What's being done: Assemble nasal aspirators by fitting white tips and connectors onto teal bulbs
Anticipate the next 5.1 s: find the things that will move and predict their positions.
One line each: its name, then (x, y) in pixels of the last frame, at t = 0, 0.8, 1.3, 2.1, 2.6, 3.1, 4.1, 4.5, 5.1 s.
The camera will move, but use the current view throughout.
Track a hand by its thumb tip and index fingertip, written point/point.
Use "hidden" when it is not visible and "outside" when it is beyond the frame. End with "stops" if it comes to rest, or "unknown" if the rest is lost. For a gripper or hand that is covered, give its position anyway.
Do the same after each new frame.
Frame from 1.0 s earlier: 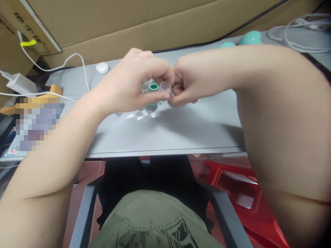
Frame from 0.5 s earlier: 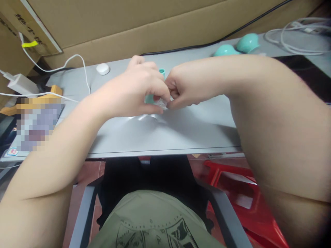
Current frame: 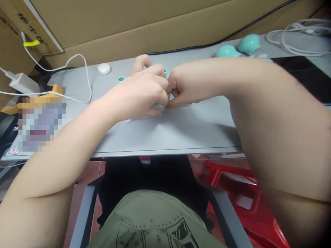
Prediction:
clear plastic connector cup: (163, 103) (161, 104) (159, 105) (156, 109) stops
white aspirator tip: hidden (174, 100) (178, 97) (167, 69) (155, 62) (157, 67) (154, 66) (150, 60) (149, 58)
left hand: (158, 106)/(154, 111) (158, 108)/(165, 106) (157, 109)/(162, 103) (172, 75)/(177, 62) (152, 73)/(150, 71) (150, 75)/(144, 75) (152, 68)/(144, 75) (147, 64)/(142, 70) (146, 68)/(145, 68)
right hand: (168, 104)/(179, 101) (181, 92)/(175, 97) (168, 92)/(171, 98) (154, 70)/(158, 70) (153, 69)/(153, 59) (150, 73)/(157, 71) (144, 67)/(153, 67) (143, 57)/(149, 67) (142, 57)/(155, 62)

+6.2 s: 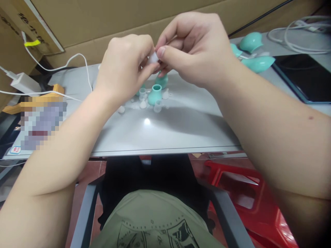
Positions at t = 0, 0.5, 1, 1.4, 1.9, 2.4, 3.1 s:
white aspirator tip: (154, 58) (154, 60) (155, 62) (157, 65) (158, 74) (158, 77) (158, 79)
left hand: (147, 69)/(147, 67) (152, 66)/(151, 71) (152, 70)/(149, 70) (154, 76)/(151, 73) (160, 82)/(154, 82) (162, 85)/(153, 85) (159, 86)/(152, 87)
right hand: (152, 57)/(158, 54) (154, 59)/(159, 60) (162, 61)/(163, 62) (168, 62)/(163, 64) (168, 71)/(164, 69) (166, 74)/(165, 71) (169, 74)/(166, 73)

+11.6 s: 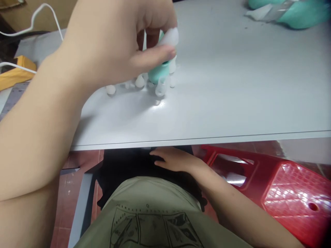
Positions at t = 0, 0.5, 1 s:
white aspirator tip: (170, 39) outside outside
left hand: (173, 48)/(165, 50) outside/(188, 1) outside/(165, 3)

